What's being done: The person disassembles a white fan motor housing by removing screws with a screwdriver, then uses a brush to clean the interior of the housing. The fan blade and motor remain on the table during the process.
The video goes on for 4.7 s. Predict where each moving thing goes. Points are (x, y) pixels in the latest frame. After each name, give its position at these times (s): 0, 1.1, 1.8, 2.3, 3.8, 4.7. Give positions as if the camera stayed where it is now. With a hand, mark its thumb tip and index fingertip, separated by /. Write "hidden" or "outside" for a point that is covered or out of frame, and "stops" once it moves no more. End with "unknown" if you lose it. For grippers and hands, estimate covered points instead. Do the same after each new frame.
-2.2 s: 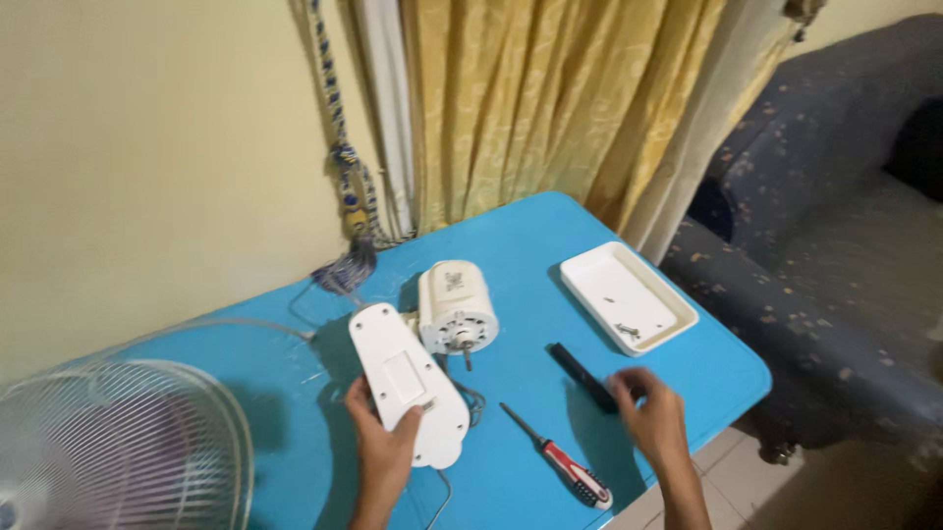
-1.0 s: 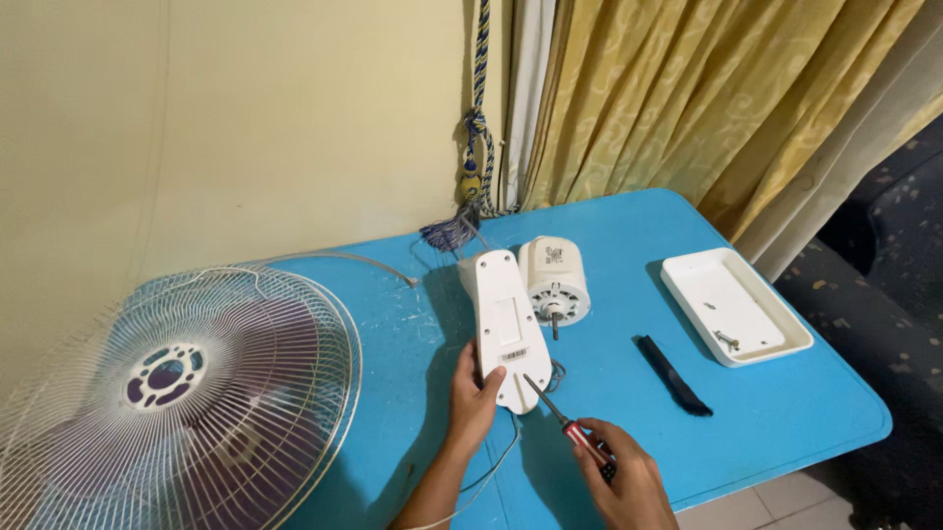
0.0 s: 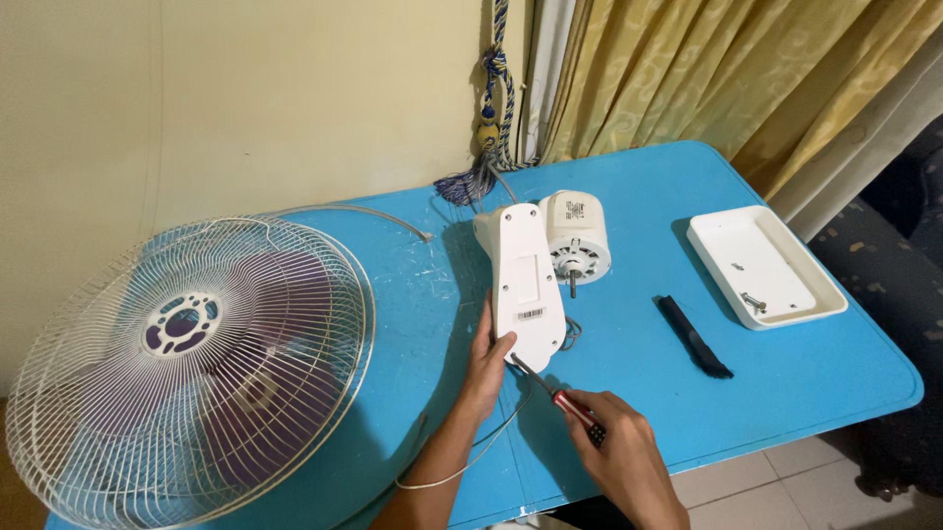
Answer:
right hand: (569, 414)/(567, 393) (544, 399)/(556, 401) (550, 396)/(571, 413) (543, 394)/(572, 391) (565, 404)/(584, 398) (572, 408)/(584, 424)

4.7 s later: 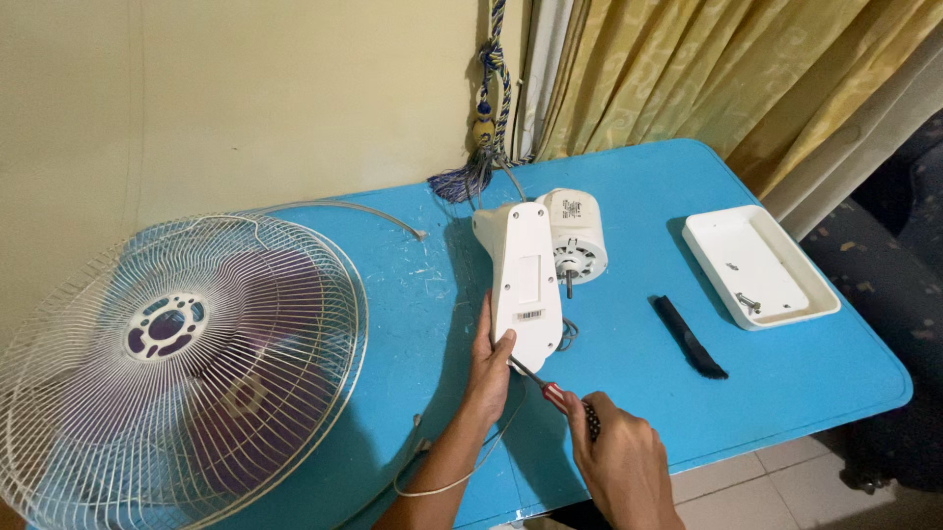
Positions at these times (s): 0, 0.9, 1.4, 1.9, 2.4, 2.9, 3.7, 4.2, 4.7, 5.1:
right hand: (573, 404)/(585, 420) (563, 409)/(583, 414) (555, 417)/(587, 380) (574, 417)/(577, 385) (565, 404)/(581, 404) (563, 419)/(576, 388) (561, 421)/(575, 386) (571, 420)/(573, 395) (574, 407)/(591, 422) (565, 422)/(575, 388)

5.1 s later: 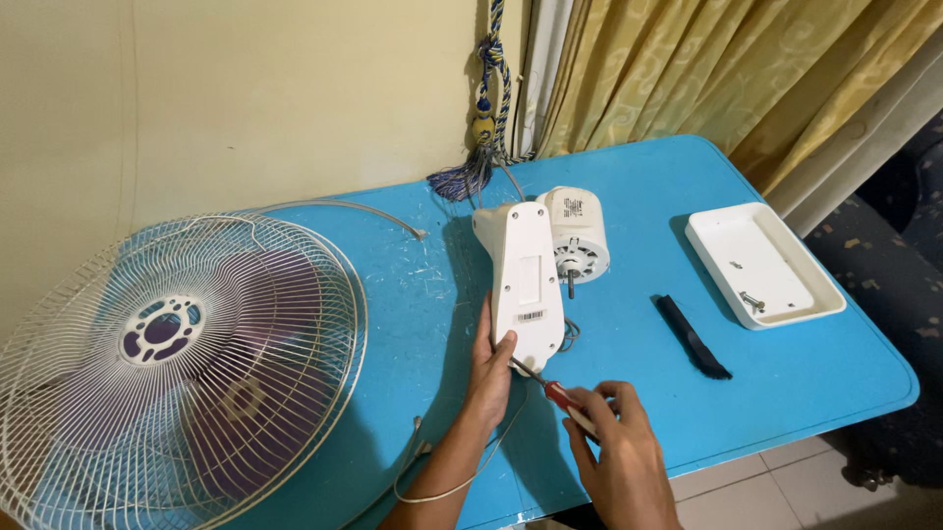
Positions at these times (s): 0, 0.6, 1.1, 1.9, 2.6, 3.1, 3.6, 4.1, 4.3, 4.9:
red-handled screwdriver: (558, 395) (560, 395) (560, 399) (562, 394) (562, 395) (563, 400) (565, 399) (584, 402) (616, 400) (609, 376)
right hand: (566, 423)/(576, 388) (575, 420)/(578, 398) (578, 410)/(589, 415) (578, 412)/(596, 399) (577, 421)/(592, 388) (579, 408)/(594, 416) (568, 424)/(588, 387) (596, 418)/(606, 407) (629, 411)/(642, 401) (606, 393)/(624, 383)

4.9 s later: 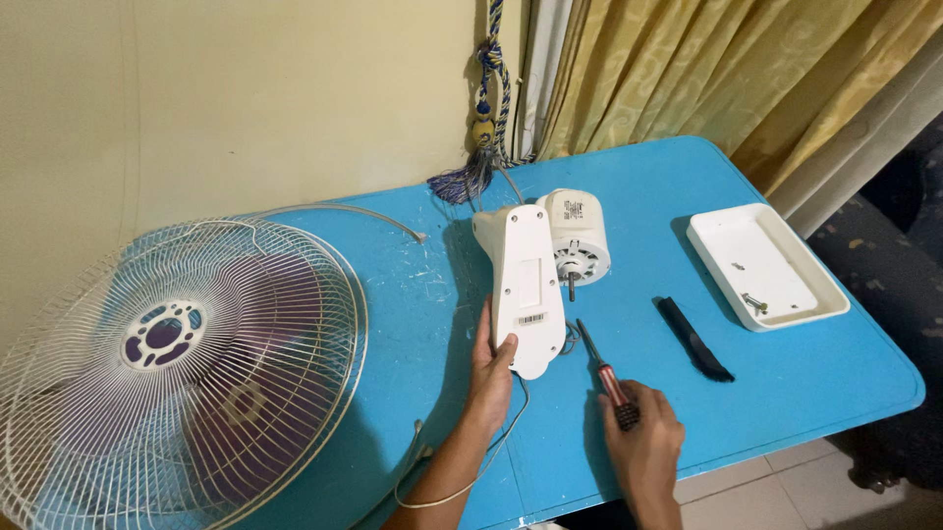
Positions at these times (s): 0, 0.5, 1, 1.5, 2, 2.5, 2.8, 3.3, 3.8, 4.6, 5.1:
red-handled screwdriver: (609, 380) (591, 375) (587, 380) (587, 380) (587, 380) (587, 380) (587, 380) (587, 380) (587, 380) (612, 377) (613, 401)
small metal screw: (511, 367) (511, 367) (514, 366) (514, 363) (545, 356) (740, 321) (777, 316) (768, 310) hidden hidden hidden
left hand: (519, 337)/(494, 298) (518, 337)/(493, 296) (516, 334)/(496, 297) (518, 335)/(495, 298) (520, 335)/(496, 300) (518, 338)/(490, 302) (525, 346)/(491, 305) (530, 351)/(499, 309) (538, 358)/(496, 309) (527, 356)/(480, 308) (537, 357)/(480, 306)
right hand: (605, 397)/(624, 386) (584, 393)/(608, 374) (519, 376)/(525, 358) (513, 370)/(519, 362) (547, 358)/(552, 350) (740, 328)/(743, 326) (778, 319)/(786, 318) (771, 316)/(777, 314) (659, 358)/(670, 350) (623, 392)/(630, 378) (624, 420)/(635, 404)

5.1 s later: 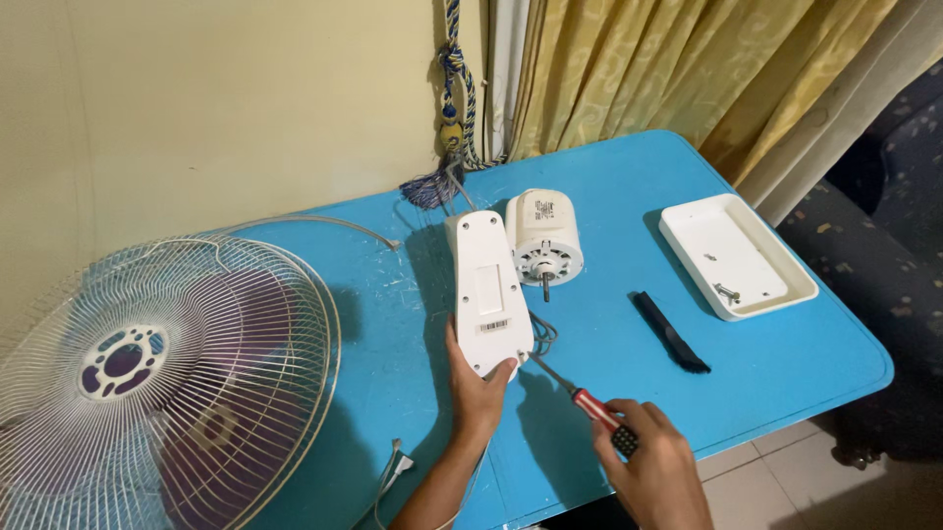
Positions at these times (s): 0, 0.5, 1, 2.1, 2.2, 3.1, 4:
red-handled screwdriver: (588, 403) (577, 403) (567, 402) stops
right hand: (599, 423)/(609, 406) (584, 422)/(597, 409) (567, 407)/(585, 409) (550, 406)/(572, 405) (558, 403)/(573, 416) (564, 407)/(578, 409) (566, 420)/(577, 395)

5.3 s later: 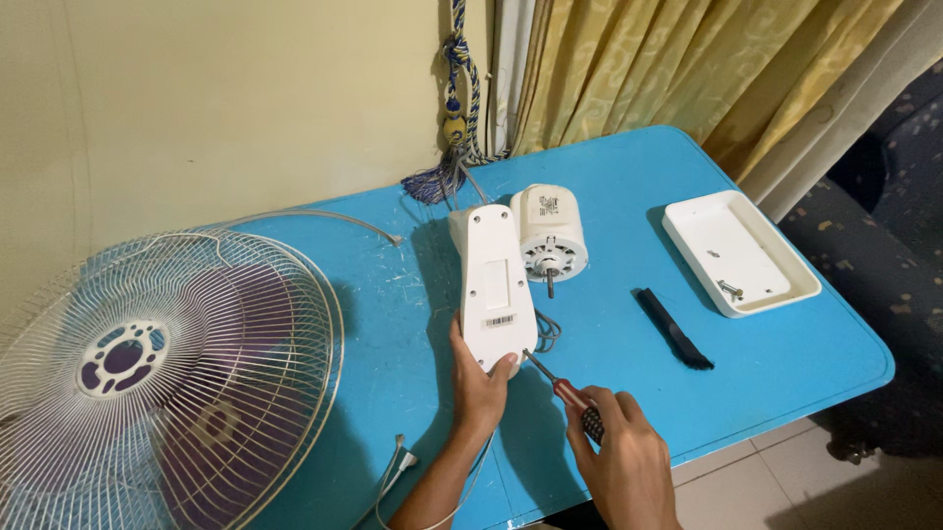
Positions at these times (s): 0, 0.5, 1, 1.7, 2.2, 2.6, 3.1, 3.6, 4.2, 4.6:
right hand: (573, 413)/(587, 398) (574, 406)/(590, 411) (566, 424)/(582, 395) (564, 423)/(582, 392) (572, 413)/(588, 399) (560, 408)/(597, 381) (577, 420)/(593, 385) (581, 405)/(594, 408) (560, 407)/(599, 387) (575, 418)/(594, 392)

